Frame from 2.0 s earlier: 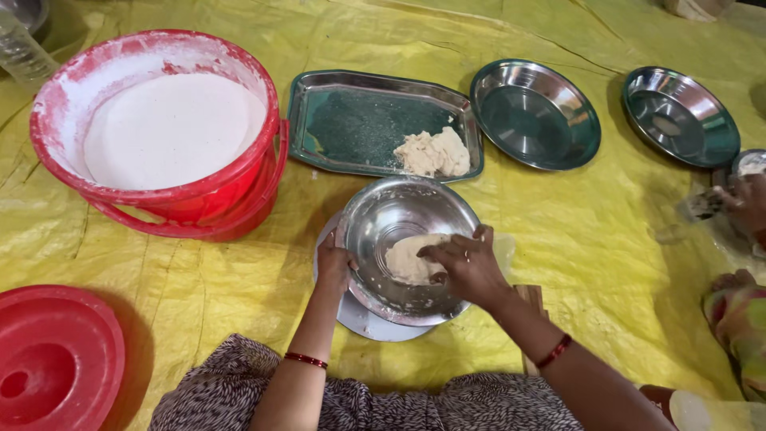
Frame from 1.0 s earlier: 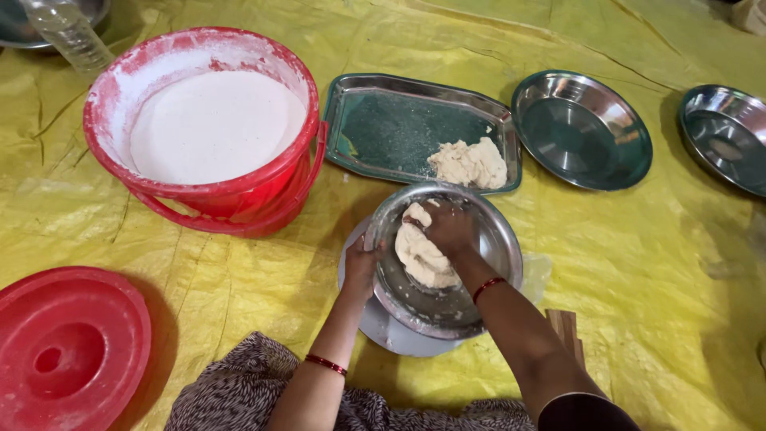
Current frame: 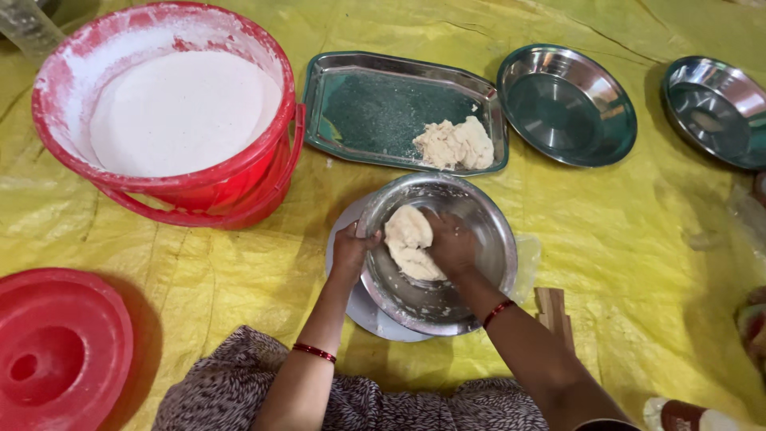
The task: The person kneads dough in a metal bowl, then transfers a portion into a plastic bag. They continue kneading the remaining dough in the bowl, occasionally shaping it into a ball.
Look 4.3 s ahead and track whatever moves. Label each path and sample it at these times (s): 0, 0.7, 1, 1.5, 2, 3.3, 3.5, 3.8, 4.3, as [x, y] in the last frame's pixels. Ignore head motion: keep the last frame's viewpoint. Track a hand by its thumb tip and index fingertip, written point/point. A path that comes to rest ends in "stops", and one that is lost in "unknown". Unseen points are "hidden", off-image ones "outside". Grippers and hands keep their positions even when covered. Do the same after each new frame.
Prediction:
smooth dough ball: [413, 243] [415, 279] [397, 263] [430, 220] [410, 258] [404, 228] [411, 227] [430, 250] [424, 265]
left hand: [382, 234]/[378, 221] [379, 226]/[375, 206] [367, 226]/[362, 208] [369, 226]/[363, 211] [354, 212]/[365, 206] [371, 221]/[365, 208] [371, 217]/[364, 201] [369, 220]/[366, 198] [373, 219]/[371, 203]
right hand: [419, 236]/[422, 205] [427, 316]/[402, 243] [402, 250]/[389, 224] [426, 245]/[430, 197] [371, 275]/[359, 241] [391, 210]/[386, 184] [413, 199]/[420, 175] [446, 253]/[473, 222] [410, 266]/[412, 221]

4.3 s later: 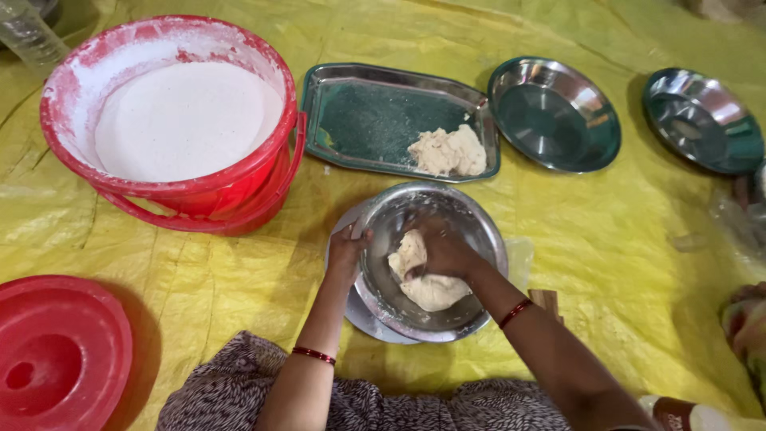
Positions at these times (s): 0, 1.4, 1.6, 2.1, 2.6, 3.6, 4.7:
smooth dough ball: [425, 273] [409, 271] [409, 251] [425, 281] [410, 260] [414, 288] [431, 267]
left hand: [375, 229]/[372, 214] [375, 233]/[371, 218] [375, 236]/[370, 226] [372, 235]/[369, 217] [370, 239]/[366, 225] [357, 229]/[369, 234] [371, 226]/[371, 222]
right hand: [411, 274]/[413, 230] [411, 265]/[401, 234] [409, 234]/[411, 214] [444, 306]/[440, 251] [408, 252]/[397, 225] [393, 290]/[382, 255] [450, 291]/[417, 251]

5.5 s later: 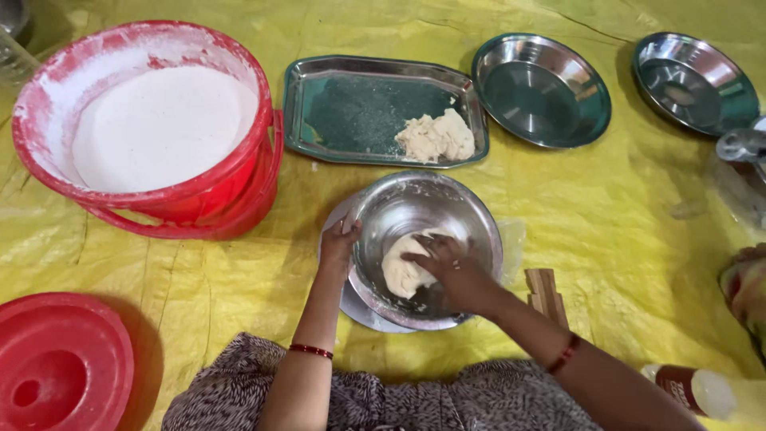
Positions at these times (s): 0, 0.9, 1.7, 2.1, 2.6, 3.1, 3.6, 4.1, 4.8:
steel mixing bowl: [424, 249] [411, 244] [394, 225] stops
smooth dough ball: [410, 262] [424, 223] [623, 274] [616, 270] [641, 286] [544, 273] [547, 287] [516, 275] [539, 264]
clear plastic bag: [511, 248] [511, 248] [511, 248] [527, 278] [575, 255] [544, 230] [526, 250] [516, 274] [555, 250]
left hand: [363, 221]/[359, 209] [351, 216]/[349, 200] [493, 235]/[490, 230] [496, 254]/[494, 254] [510, 232]/[523, 229] [533, 252]/[564, 218] [521, 267]/[558, 250] [526, 241]/[568, 220] [514, 190]/[541, 158]
right hand: [424, 294]/[409, 257] [414, 221]/[432, 186] [593, 238]/[595, 221] [588, 234]/[585, 219] [611, 244]/[599, 220] [540, 244]/[524, 244] [556, 259]/[537, 255] [549, 245]/[544, 253] [602, 237]/[602, 234]

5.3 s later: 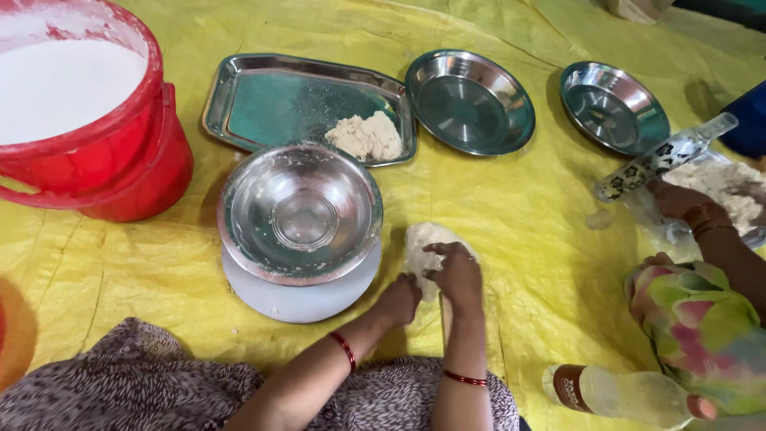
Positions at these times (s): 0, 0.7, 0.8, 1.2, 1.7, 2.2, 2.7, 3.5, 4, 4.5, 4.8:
steel mixing bowl: [300, 213] [300, 213] [300, 213] [300, 213] [308, 225] [304, 222] [304, 219] [306, 230] stops
smooth dough ball: [431, 254] [418, 257] [429, 244] [450, 211] stops
rough lump of dough: [365, 136] [365, 136] [365, 136] [365, 136] [357, 137] [364, 134] [388, 132] [319, 247] stops
clear plastic bag: [433, 254] [415, 257] [428, 245] [446, 212] stops
rectangular steel tray: [310, 109] [310, 109] [310, 109] [310, 109] [310, 109] [310, 109] [310, 109] [322, 118] [319, 117] [392, 127] [354, 87]
left hand: [409, 308]/[412, 303] [285, 240]/[297, 228] [264, 232]/[275, 218] [228, 204]/[221, 195] [256, 240]/[241, 206] [252, 242]/[236, 205] [260, 237]/[248, 199] [251, 214]/[252, 203] [245, 208]/[247, 201] [301, 151]/[312, 165] [268, 96]/[287, 109]
right hand: [424, 275]/[429, 249] [420, 263]/[433, 220] [431, 251]/[453, 217] [433, 231]/[435, 203] [349, 158]/[376, 110] [366, 142]/[389, 119] [408, 147]/[413, 121] [406, 149]/[406, 151] [393, 154]/[391, 152] [448, 225]/[453, 217] [404, 256]/[396, 267]

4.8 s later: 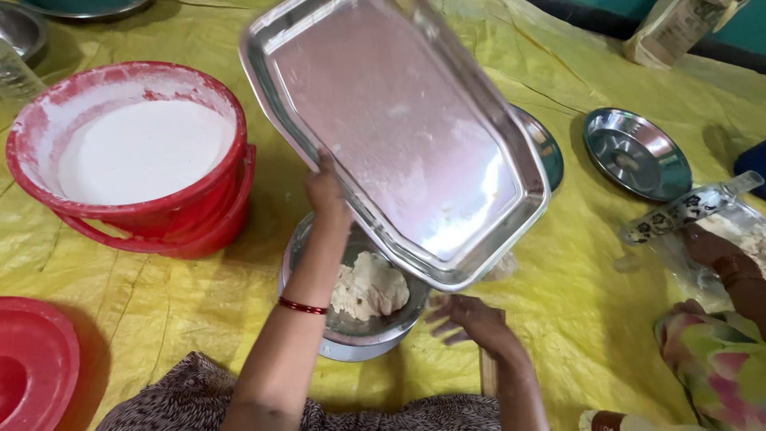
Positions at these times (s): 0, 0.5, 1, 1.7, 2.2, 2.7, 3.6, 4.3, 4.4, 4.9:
rough lump of dough: [370, 287] [370, 287] [370, 287] [370, 287] [370, 287] [370, 287] [370, 287] [370, 287] [370, 287] [358, 303]
rectangular steel tray: [395, 134] [380, 89] [379, 95] [383, 82] [407, 72] [392, 74] [354, 160] [368, 160] stops
left hand: [322, 146]/[335, 155] [309, 102]/[309, 108] [307, 106]/[302, 112] [296, 119]/[298, 127] [316, 127]/[311, 130] [312, 113]/[313, 126] [343, 161]/[330, 162] [321, 178]/[325, 187] [321, 201]/[333, 214] [317, 264]/[315, 242]
right hand: [445, 298]/[435, 306] [332, 95]/[320, 54] [443, 199]/[443, 180] [411, 228]/[404, 212] [420, 226]/[416, 217] [427, 248]/[429, 231] [445, 191]/[438, 193] [445, 205]/[446, 197] [437, 213]/[437, 204] [361, 332]/[352, 289]

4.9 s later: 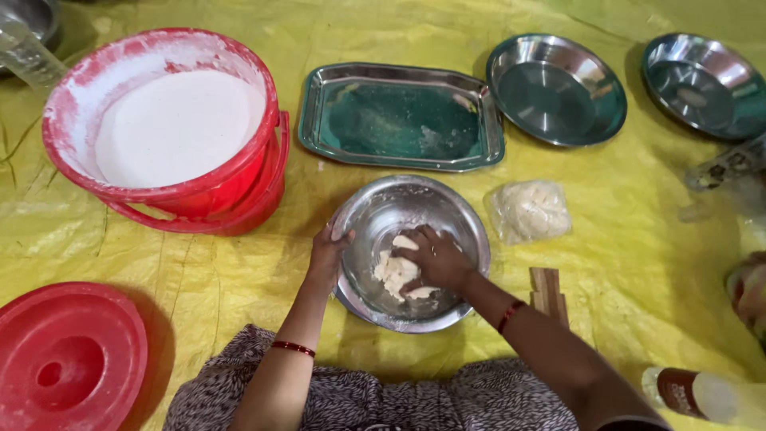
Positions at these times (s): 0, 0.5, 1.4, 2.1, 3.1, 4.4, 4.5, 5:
steel mixing bowl: [410, 253] [412, 237] [415, 239] [416, 238] [420, 243] [420, 259] stops
rough lump of dough: [402, 268] [396, 230] [399, 243] [408, 263] [417, 228] [412, 277] [406, 273] [404, 270]
left hand: [355, 231]/[350, 209] [361, 221]/[350, 201] [363, 218]/[362, 200] [364, 223]/[359, 197] [371, 216]/[366, 200] [372, 231]/[374, 209] [370, 234]/[369, 211] [374, 228]/[371, 203]
right hand: [405, 296]/[392, 254] [380, 232]/[385, 205] [373, 220]/[379, 211] [422, 277]/[435, 245] [448, 270]/[432, 235] [383, 278]/[393, 248] [375, 257]/[383, 237] [415, 290]/[409, 252]

